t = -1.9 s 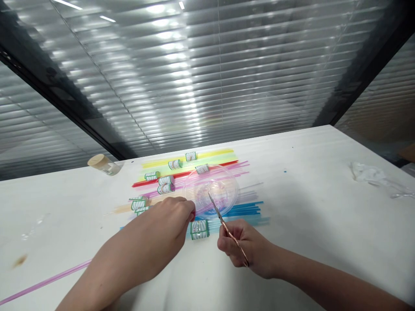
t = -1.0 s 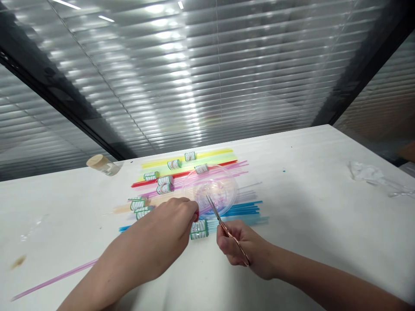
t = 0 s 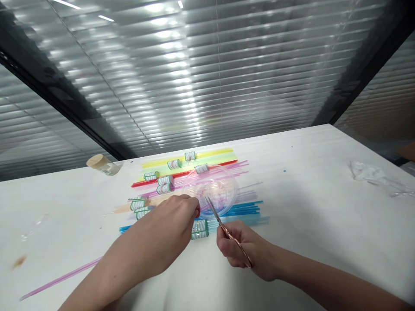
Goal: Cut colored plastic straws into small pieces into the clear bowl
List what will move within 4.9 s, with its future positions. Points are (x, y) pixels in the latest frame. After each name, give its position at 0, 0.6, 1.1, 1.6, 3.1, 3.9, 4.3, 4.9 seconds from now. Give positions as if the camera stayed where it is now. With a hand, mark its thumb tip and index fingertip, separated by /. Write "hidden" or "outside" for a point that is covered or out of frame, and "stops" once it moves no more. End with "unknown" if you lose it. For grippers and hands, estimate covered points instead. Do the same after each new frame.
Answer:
rose-gold scissors: (222, 225) (221, 226) (221, 222) (223, 220) (227, 219) (229, 215) stops
small bunch of pink straws: (93, 263) (98, 263) (102, 258) (102, 255) (106, 248) (116, 236) stops
left hand: (189, 215)/(190, 227) (190, 220)/(194, 231) (193, 215)/(194, 227) (200, 211)/(196, 225) (208, 207)/(210, 216) (209, 201)/(211, 210) (209, 202)/(213, 207) (207, 205)/(214, 211)
right hand: (214, 245)/(232, 251) (209, 250)/(229, 254) (210, 242)/(234, 248) (212, 240)/(237, 246) (210, 251)/(235, 241) (211, 238)/(240, 234) (214, 233)/(242, 233) (211, 246)/(242, 233)

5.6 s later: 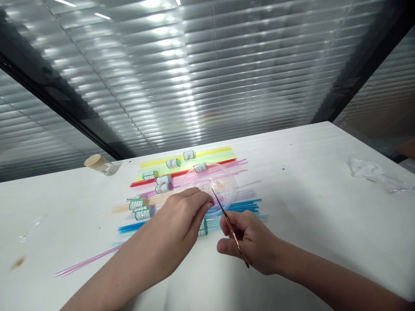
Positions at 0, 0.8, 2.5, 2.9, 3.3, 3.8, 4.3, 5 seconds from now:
rose-gold scissors: (227, 220) (225, 217) (234, 210) (229, 212) (229, 211) (228, 214) (232, 209) (236, 210)
small bunch of pink straws: (115, 250) (118, 246) (180, 189) (189, 205) (192, 207) (190, 205) (191, 204) (192, 195)
left hand: (210, 204)/(212, 220) (206, 198)/(203, 216) (174, 198)/(164, 216) (173, 213)/(166, 227) (173, 216)/(175, 225) (178, 208)/(172, 223) (179, 207)/(176, 220) (184, 199)/(180, 213)
right hand: (210, 251)/(234, 239) (211, 235)/(233, 242) (227, 222)/(232, 232) (220, 230)/(232, 238) (218, 226)/(232, 237) (215, 224)/(234, 236) (220, 218)/(237, 235) (229, 230)/(240, 242)

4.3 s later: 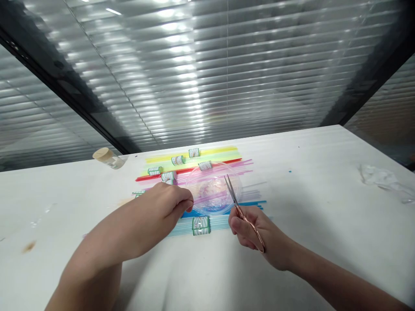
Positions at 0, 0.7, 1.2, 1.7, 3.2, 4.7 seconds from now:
rose-gold scissors: (238, 208) (242, 210) (243, 206) (248, 205) (242, 204) (236, 209)
small bunch of pink straws: (196, 201) (198, 192) (199, 192) (201, 190) (204, 192) (199, 197)
left hand: (184, 203)/(181, 216) (190, 195)/(186, 209) (192, 196)/(185, 212) (196, 194)/(188, 210) (200, 194)/(192, 211) (193, 199)/(184, 217)
right hand: (226, 217)/(241, 234) (236, 229)/(245, 242) (238, 224)/(247, 236) (236, 221)/(246, 233) (232, 217)/(246, 229) (227, 213)/(243, 238)

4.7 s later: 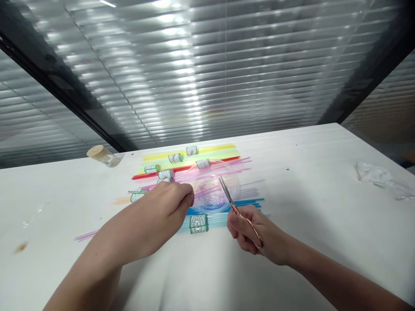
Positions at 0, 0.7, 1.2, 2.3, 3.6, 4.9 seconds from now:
rose-gold scissors: (233, 207) (237, 205) (242, 201) (233, 209) stops
small bunch of pink straws: (196, 195) (201, 194) (199, 190) (206, 196) stops
left hand: (190, 198)/(181, 216) (194, 196)/(184, 214) (195, 194)/(183, 214) (200, 203)/(195, 216) (199, 202)/(191, 218) (201, 201)/(200, 211)
right hand: (225, 212)/(241, 237) (227, 208)/(240, 233) (233, 208)/(245, 227) (223, 220)/(240, 234) (224, 219)/(242, 237) (222, 230)/(238, 236)

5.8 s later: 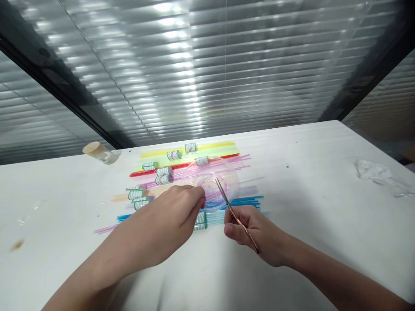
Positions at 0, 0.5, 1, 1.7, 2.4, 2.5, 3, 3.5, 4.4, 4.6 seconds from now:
rose-gold scissors: (231, 209) (231, 209) (230, 211) (232, 209) (237, 200) (232, 206) (237, 203) (233, 210) (230, 210) (230, 211)
left hand: (196, 205)/(194, 218) (197, 204)/(192, 220) (196, 205)/(191, 220) (200, 199)/(194, 215) (200, 199)/(196, 214) (201, 198)/(197, 212) (203, 197)/(197, 214) (202, 197)/(199, 211) (206, 204)/(201, 220) (205, 204)/(201, 219)
right hand: (221, 226)/(239, 235) (220, 226)/(239, 235) (218, 226)/(237, 235) (221, 221)/(240, 235) (218, 220)/(235, 225) (217, 227)/(235, 229) (230, 222)/(238, 232) (215, 236)/(238, 229) (216, 234)/(236, 234) (216, 233)/(236, 234)

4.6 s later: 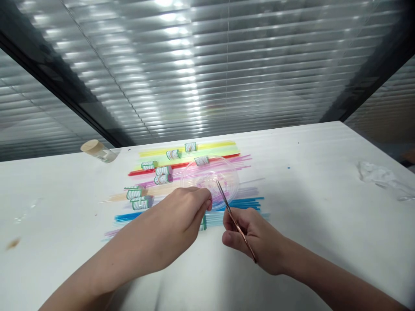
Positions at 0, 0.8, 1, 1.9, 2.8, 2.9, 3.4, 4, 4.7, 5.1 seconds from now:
rose-gold scissors: (230, 213) (230, 210) (230, 212) (233, 206) (228, 212) (228, 212) (227, 213) (239, 212) (252, 200) (234, 210)
small bunch of pink straws: (213, 200) (211, 196) (211, 197) (216, 199) (217, 200) (217, 200) (214, 198) (222, 220) (206, 210) (195, 190)
left hand: (205, 206)/(200, 220) (199, 200)/(196, 214) (200, 201)/(196, 215) (211, 204)/(200, 221) (210, 204)/(204, 219) (210, 205)/(203, 220) (203, 204)/(200, 217) (208, 226)/(214, 235) (191, 209)/(189, 221) (188, 197)/(183, 208)
right hand: (216, 236)/(236, 237) (219, 222)/(238, 236) (216, 230)/(238, 238) (232, 208)/(240, 239) (220, 231)/(236, 239) (218, 231)/(236, 239) (212, 233)/(237, 241) (223, 221)/(222, 231) (232, 205)/(240, 220) (221, 229)/(233, 236)

